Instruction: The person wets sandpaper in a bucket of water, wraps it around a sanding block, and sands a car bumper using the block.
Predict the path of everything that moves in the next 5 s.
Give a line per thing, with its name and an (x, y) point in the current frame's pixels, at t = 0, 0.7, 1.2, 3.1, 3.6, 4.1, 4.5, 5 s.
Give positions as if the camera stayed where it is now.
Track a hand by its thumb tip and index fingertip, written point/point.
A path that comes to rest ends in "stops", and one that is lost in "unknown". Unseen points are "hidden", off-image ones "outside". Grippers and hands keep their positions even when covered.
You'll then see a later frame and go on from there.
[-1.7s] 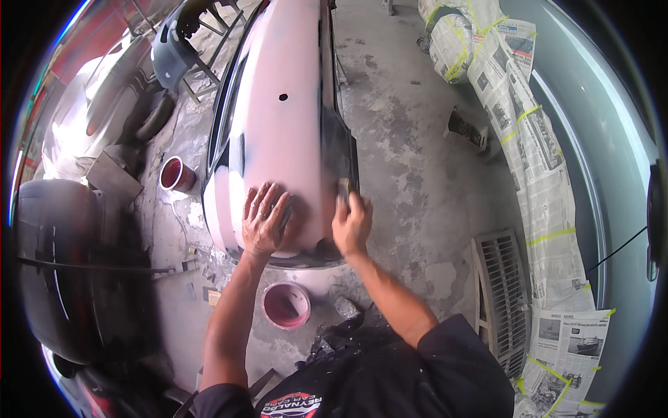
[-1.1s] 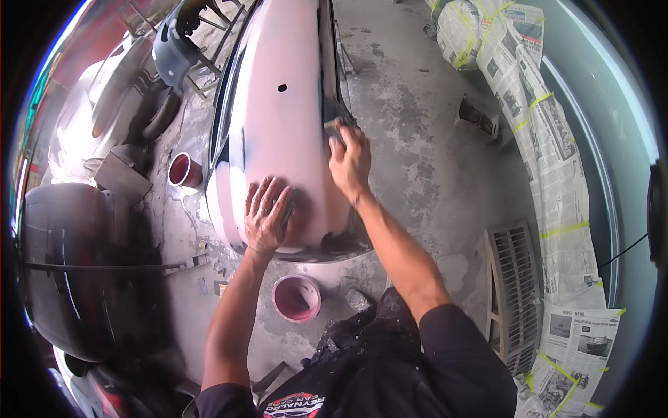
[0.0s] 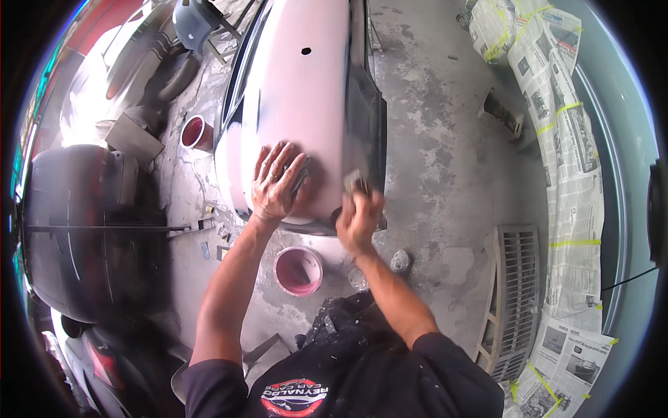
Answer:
sanding block wrapped in sandpaper: (355, 184) (344, 203) (355, 220) (372, 158) (361, 213) (352, 169) (358, 191) (350, 223)
right hand: (348, 190)/(355, 179) (339, 212)/(345, 197) (343, 218)/(351, 208) (363, 187)/(372, 179) (355, 210)/(362, 202) (352, 176)/(354, 163) (353, 200)/(357, 188) (345, 225)/(348, 217)

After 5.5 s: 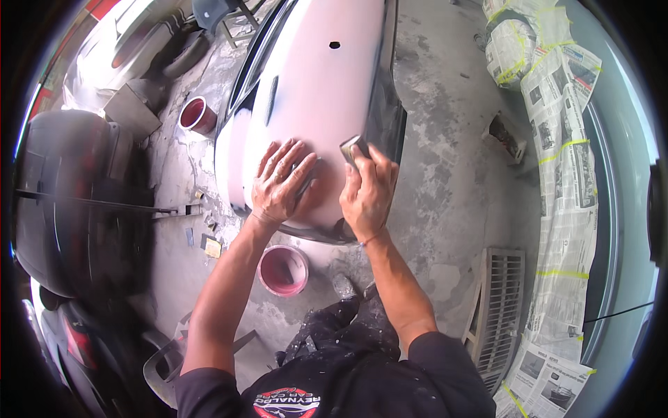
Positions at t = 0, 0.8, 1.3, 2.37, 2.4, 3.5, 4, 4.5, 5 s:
sanding block wrapped in sandpaper: (354, 150) (376, 101) (376, 134) (380, 124) (379, 122) (355, 208) (348, 190) (360, 201) (363, 187)
small blue sponge: (308, 180) (308, 181) (308, 182) (307, 178) (307, 178) (298, 179) (301, 179) (297, 178) (294, 177)
right hand: (346, 180)/(352, 165) (370, 125)/(373, 107) (372, 158)/(378, 149) (366, 153)/(375, 148) (366, 152)/(375, 147) (347, 223)/(354, 212) (343, 202)/(348, 191) (348, 209)/(359, 200) (359, 196)/(370, 192)

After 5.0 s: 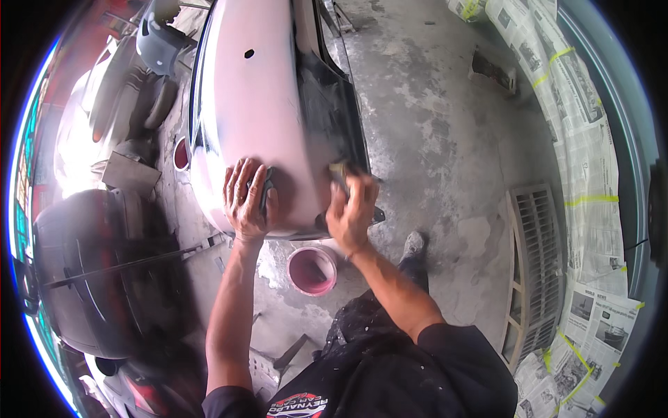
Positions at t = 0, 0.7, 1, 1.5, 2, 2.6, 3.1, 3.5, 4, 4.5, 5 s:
sanding block wrapped in sandpaper: (340, 173) (384, 207) (417, 235) (335, 215) (344, 216) (357, 212) (332, 183) (332, 161) (338, 163) (349, 206) (355, 208)
small blue sponge: (267, 188) hidden hidden hidden (244, 147) (247, 137) (248, 137) (249, 133) (245, 137) stops
left hand: (272, 185)/(266, 163) (330, 102)/(339, 84) (358, 184)/(367, 166) (250, 157)/(250, 130) (245, 150)/(243, 124) stops
right hand: (339, 183)/(348, 176) (376, 212)/(382, 204) (412, 236)/(422, 225) (335, 227)/(348, 208) (343, 213)/(348, 196) (350, 209)/(350, 192) (339, 201)/(327, 183) (334, 197)/(326, 178) (335, 187)/(339, 163) (341, 210)/(347, 192) (347, 216)/(350, 200)

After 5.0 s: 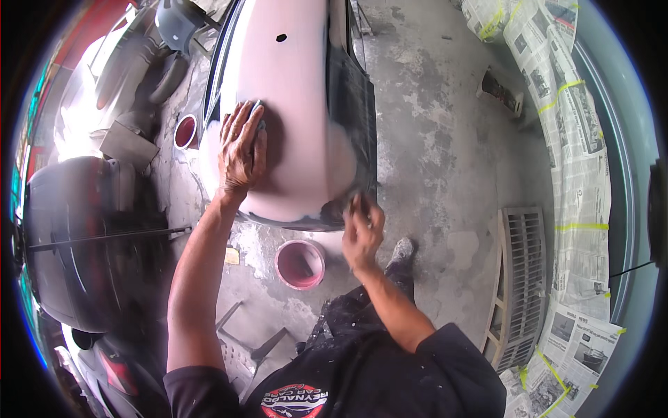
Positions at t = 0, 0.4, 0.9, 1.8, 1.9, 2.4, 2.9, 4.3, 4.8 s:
sanding block wrapped in sandpaper: (357, 204) (353, 216) (366, 152) (362, 135) (362, 101) (351, 190) (348, 170) (347, 191) (332, 163)
right hand: (348, 211)/(353, 196) (345, 216)/(351, 202) (356, 179)/(362, 161) (358, 148)/(365, 134) (356, 131)/(363, 116) (350, 191)/(348, 174) (347, 178)/(343, 158) (340, 197)/(336, 179) (336, 175)/(330, 154)

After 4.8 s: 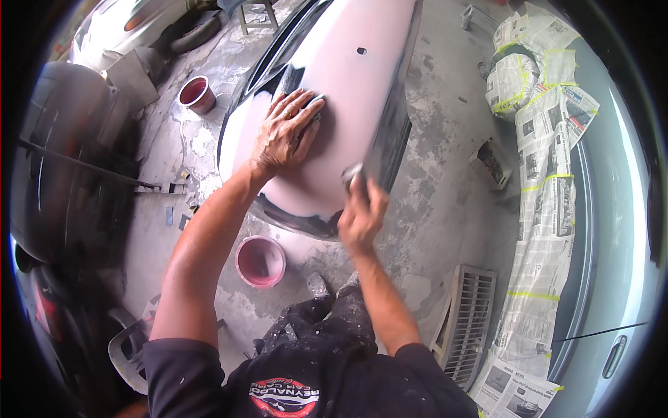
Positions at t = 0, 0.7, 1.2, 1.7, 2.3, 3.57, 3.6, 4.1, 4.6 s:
sanding block wrapped in sandpaper: (355, 177) (339, 219) (371, 160) (389, 133) (384, 159) (361, 207) (368, 189) (384, 124) (361, 177)
right hand: (353, 188)/(358, 168) (347, 217)/(339, 204) (368, 174)/(371, 156) (373, 167)/(385, 151) (371, 171)/(385, 156) (352, 209)/(364, 192) (359, 194)/(370, 177) (367, 158)/(375, 136) (352, 194)/(360, 177)

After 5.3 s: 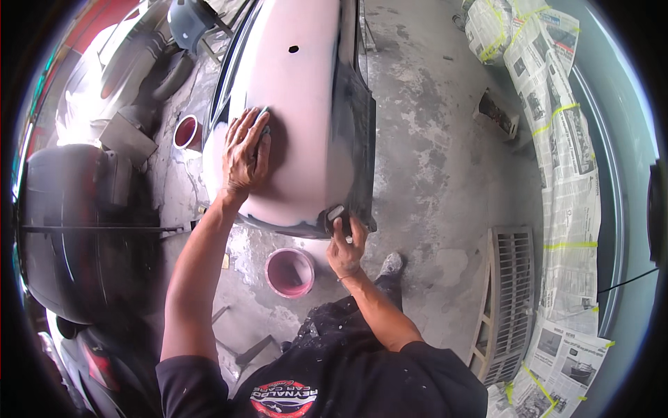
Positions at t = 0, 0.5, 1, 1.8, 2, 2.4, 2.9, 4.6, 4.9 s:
sanding block wrapped in sandpaper: (337, 216) (347, 140) (379, 223) (439, 227) (442, 215) (330, 158) hidden (327, 55) (345, 49)
small blue sponge: (265, 124) (264, 125) hidden hidden hidden hidden (309, 257) (248, 41) (255, 84)
left hand: (264, 134)/(266, 111) (265, 134)/(266, 112) (313, 201)/(321, 183) (358, 180)/(365, 155) (352, 218)/(364, 198) (286, 274)/(284, 267) (312, 258)/(305, 262) (254, 47)/(251, 39) (258, 72)/(249, 70)
right hand: (337, 224)/(335, 209) (347, 159)/(349, 135) (380, 244)/(385, 226) (437, 237)/(442, 223) (439, 224)/(443, 210) (337, 177)/(334, 152) unknown

